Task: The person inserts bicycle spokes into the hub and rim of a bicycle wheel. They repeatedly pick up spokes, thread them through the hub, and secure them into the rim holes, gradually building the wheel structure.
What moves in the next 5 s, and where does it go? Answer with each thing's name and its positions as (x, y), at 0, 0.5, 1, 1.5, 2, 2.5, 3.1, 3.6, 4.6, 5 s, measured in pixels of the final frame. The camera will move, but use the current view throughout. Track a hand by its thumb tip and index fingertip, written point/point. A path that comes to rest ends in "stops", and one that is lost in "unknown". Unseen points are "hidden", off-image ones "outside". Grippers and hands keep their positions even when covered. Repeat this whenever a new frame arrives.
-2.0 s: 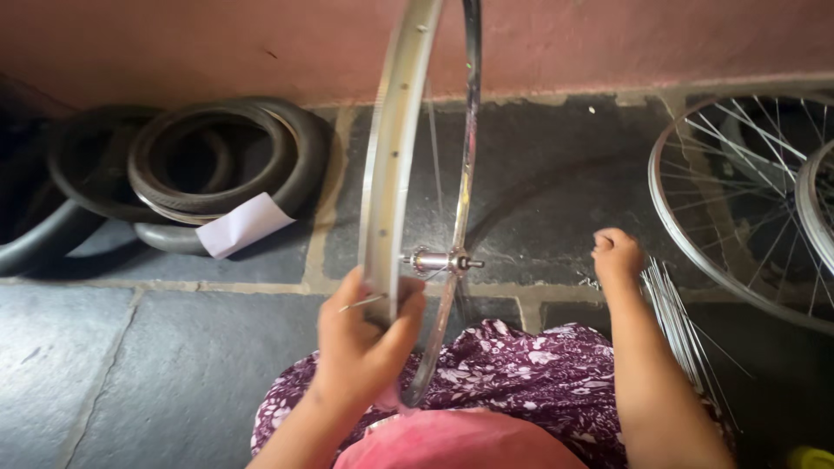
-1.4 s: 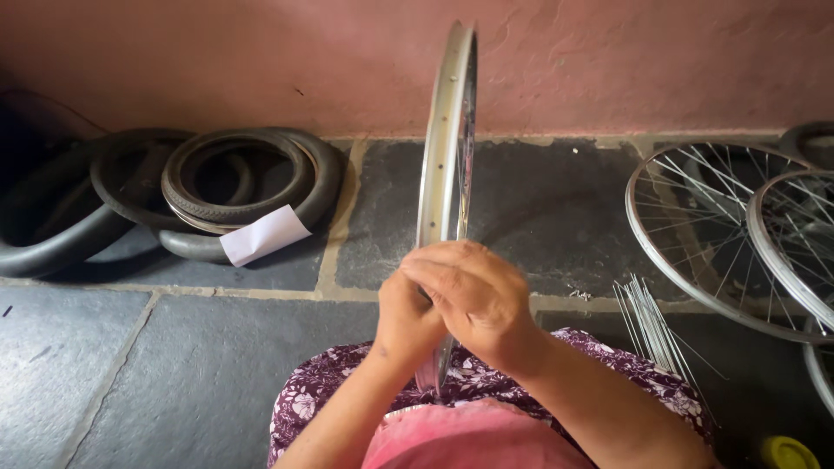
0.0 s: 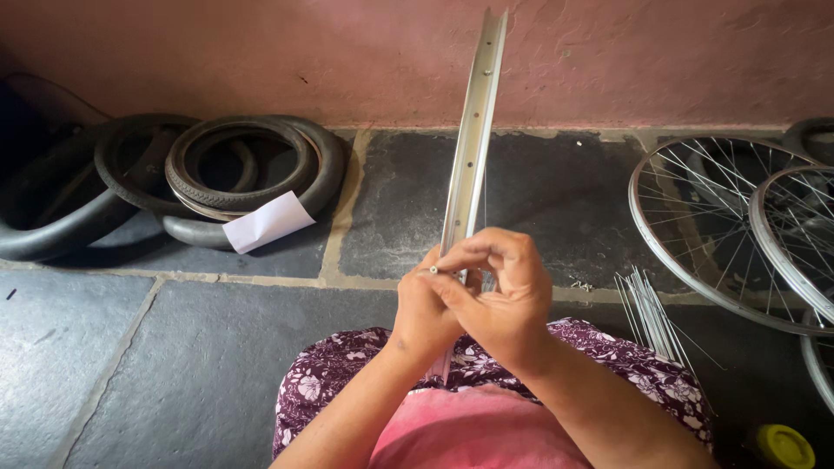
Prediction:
silver bicycle wheel rim with hub: (467, 195) (465, 193) (461, 197) (460, 200) (464, 205) (468, 202) (484, 172) (497, 169) (473, 214) (462, 215)
small metal spoke nipple: (434, 271) (434, 273) (426, 276) (424, 283) (406, 269) (425, 272) hidden hidden hidden hidden
left hand: (477, 289)/(470, 279) (474, 283)/(462, 265) (471, 278)/(462, 260) (471, 289)/(464, 280) (469, 268)/(461, 261) (481, 265)/(472, 258) (506, 189)/(473, 161) (492, 274)/(474, 266) (501, 298)/(460, 301) (495, 300)/(451, 304)
right hand: (428, 274)/(468, 235) (429, 298)/(478, 235) (426, 291)/(433, 260) (410, 284)/(422, 270) (516, 259)/(515, 256) (485, 278)/(494, 266) (475, 251)/(478, 254) (456, 285)/(452, 275) (487, 264)/(471, 264) (477, 265)/(460, 264)

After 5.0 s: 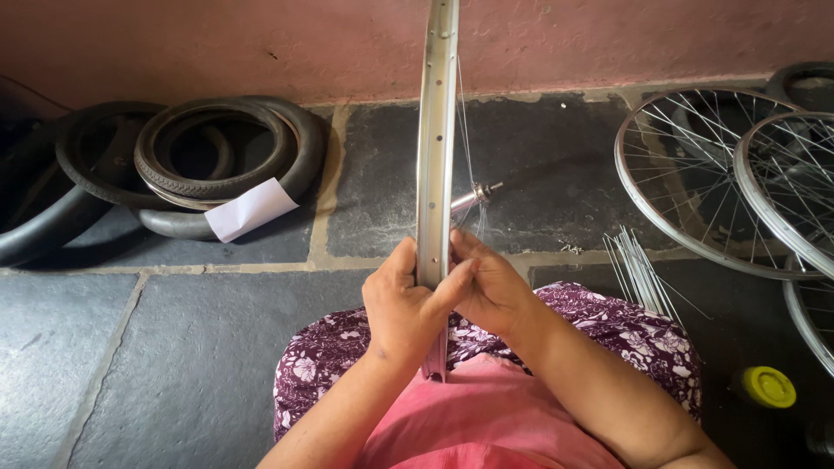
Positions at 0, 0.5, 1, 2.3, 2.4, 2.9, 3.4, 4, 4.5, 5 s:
silver bicycle wheel rim with hub: (437, 180) (443, 182) (444, 186) (438, 125) (437, 132) (439, 161) (443, 170) (445, 167) stops
small metal spoke nipple: hidden hidden hidden outside outside (439, 15) (443, 26) (445, 27) (443, 29) (451, 33)
small metal spoke nipple: hidden hidden hidden hidden hidden (433, 242) (431, 257) (436, 244) (444, 264) (438, 257)
left hand: (474, 264)/(431, 271) (477, 274)/(430, 280) (456, 308)/(447, 242) (448, 237)/(445, 188) (448, 241)/(448, 198) (459, 274)/(448, 232) (471, 282)/(454, 248) (472, 282)/(453, 245) (470, 287)/(459, 254) (476, 290)/(463, 253)
right hand: (458, 233)/(441, 232) (460, 244)/(441, 243) (453, 263)/(437, 261) (524, 176)/(526, 169) (507, 200)/(508, 193) (443, 252)/(440, 240) (457, 278)/(441, 256) (460, 279)/(443, 252) (440, 283)/(464, 238) (440, 285)/(446, 257)

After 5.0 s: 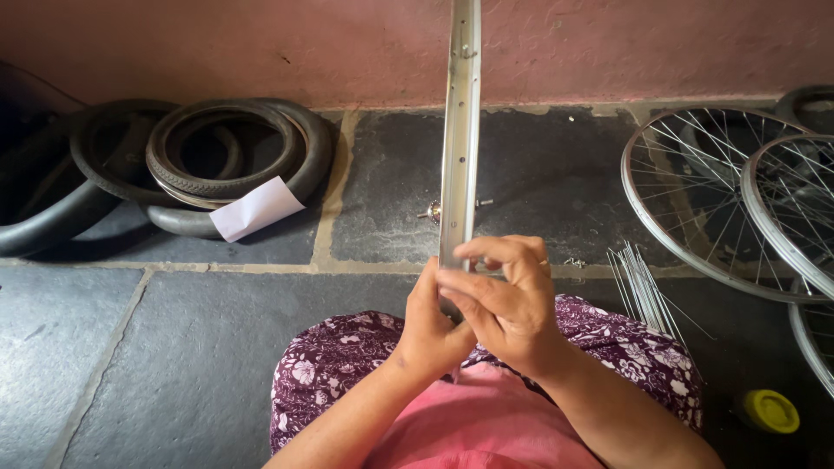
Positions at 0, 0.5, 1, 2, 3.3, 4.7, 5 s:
silver bicycle wheel rim with hub: (459, 182) (459, 183) (459, 183) (457, 183) (467, 161) (435, 187) (422, 184)
small metal spoke nipple: (443, 270) (445, 279) (452, 287) (446, 303) hidden (445, 51) (426, 50)
left hand: (479, 304)/(468, 266) (484, 305)/(464, 268) (483, 308)/(469, 271) (461, 327)/(466, 281) (466, 250)/(467, 199) (439, 291)/(431, 242) (432, 290)/(422, 243)
right hand: (444, 297)/(452, 270) (439, 292)/(446, 275) (438, 299)/(453, 277) (471, 227)/(480, 238) (474, 219)/(480, 222) (455, 229)/(449, 234) (440, 223)/(435, 228)

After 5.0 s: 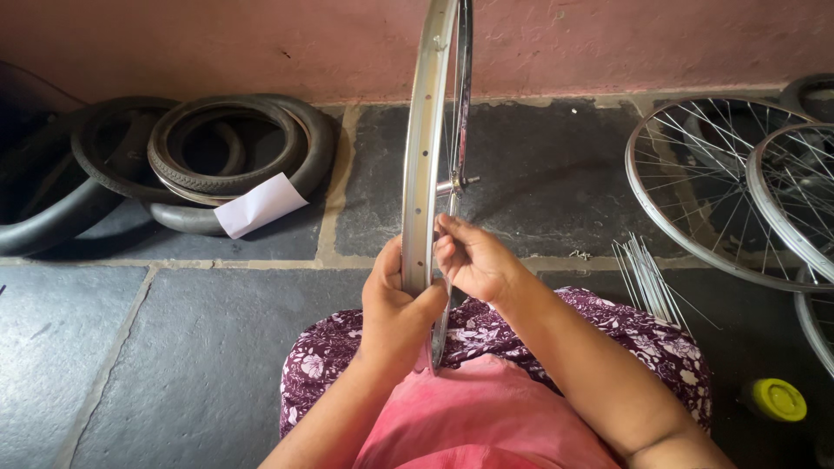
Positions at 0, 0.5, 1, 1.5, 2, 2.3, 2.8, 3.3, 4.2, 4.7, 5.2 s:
silver bicycle wheel rim with hub: (433, 176) (439, 180) (439, 179) (439, 183) (443, 186) (448, 170) (446, 137) (451, 137) (460, 180) stops
small metal spoke nipple: (437, 40) (444, 45) hidden hidden hidden hidden hidden hidden (462, 38) (448, 37) (460, 41)
left hand: (444, 282)/(433, 236) (445, 285)/(439, 254) (443, 287)/(433, 246) (446, 288)/(439, 252) (441, 300)/(445, 279) (435, 254)/(440, 245) (441, 227)/(446, 219) (460, 227)/(463, 206) (477, 272)/(469, 253) stops
right hand: (447, 217)/(443, 221) (464, 221)/(460, 227) (470, 225)/(464, 227) (458, 228)/(453, 233) (464, 266)/(461, 262) (583, 262)/(585, 251) (574, 250)/(570, 248) (561, 208)/(564, 205) (464, 264)/(458, 253) (471, 264)/(456, 252) (470, 274)/(456, 260)

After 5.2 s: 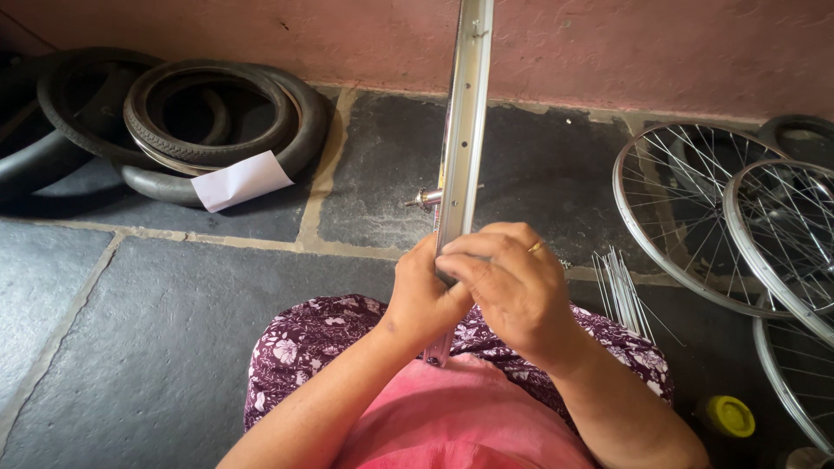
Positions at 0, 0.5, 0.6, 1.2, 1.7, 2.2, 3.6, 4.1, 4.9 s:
silver bicycle wheel rim with hub: (459, 176) (464, 175) (467, 174) (466, 170) (468, 172) (471, 171) (451, 143) (451, 138) (465, 173)
small metal spoke nipple: (476, 33) (485, 33) (487, 33) (480, 46) (482, 51) (486, 55) hidden hidden hidden
small metal spoke nipple: (440, 258) (444, 260) (446, 268) (455, 285) (451, 285) (461, 294) hidden hidden (494, 25)
left hand: (472, 270)/(462, 249) (478, 276)/(466, 256) (479, 276)/(469, 257) (475, 293)/(474, 270) (474, 287)/(472, 270) (477, 300)/(471, 276) (467, 192)/(441, 144) (463, 262)/(443, 242) (483, 258)/(458, 247)
right hand: (463, 271)/(451, 256) (448, 284)/(448, 256) (446, 275)/(452, 257) (449, 298)/(451, 273) (445, 295)/(457, 279) (453, 309)/(466, 282) (465, 235)/(465, 240) (465, 245)/(451, 246) (472, 221)/(452, 222)

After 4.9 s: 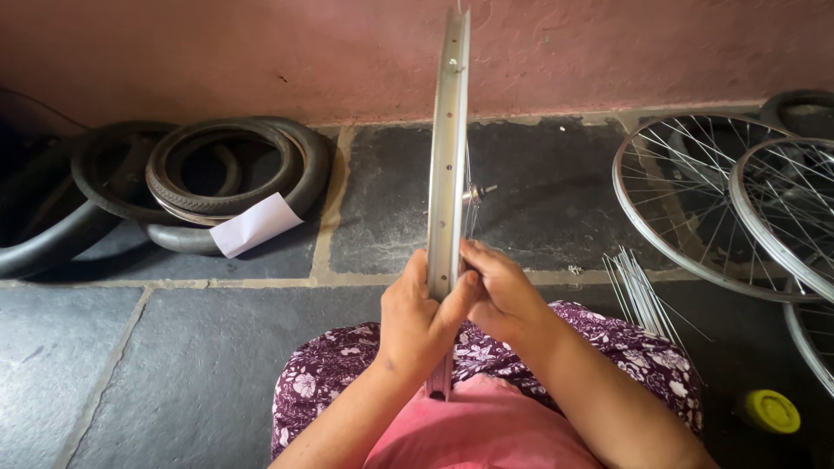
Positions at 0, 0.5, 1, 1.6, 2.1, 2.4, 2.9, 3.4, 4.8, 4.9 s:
silver bicycle wheel rim with hub: (447, 198) (449, 199) (447, 197) (450, 199) (446, 177) (434, 162) (435, 163) (438, 175) (445, 184) (446, 184)
small metal spoke nipple: (452, 64) (453, 65) (451, 67) (456, 66) hidden hidden hidden (434, 38) (440, 66) (442, 67)
small metal spoke nipple: hidden hidden hidden hidden hidden hidden hidden (498, 236) (439, 282) (446, 283)
left hand: (473, 276)/(450, 269) (470, 282)/(448, 277) (472, 290)/(449, 279) (472, 313)/(466, 266) (449, 262)/(446, 230) (439, 254)/(435, 220) (449, 260)/(447, 217) (456, 265)/(454, 235) (473, 290)/(459, 259) (469, 290)/(459, 258)
right hand: (466, 241)/(447, 244) (462, 245)/(442, 241) (458, 252)/(443, 255) (464, 284)/(452, 284) (589, 272)/(585, 263) (580, 267)/(581, 258) (579, 244)/(579, 244) (511, 240)/(504, 233) (444, 285)/(446, 268) (442, 293)/(451, 272)

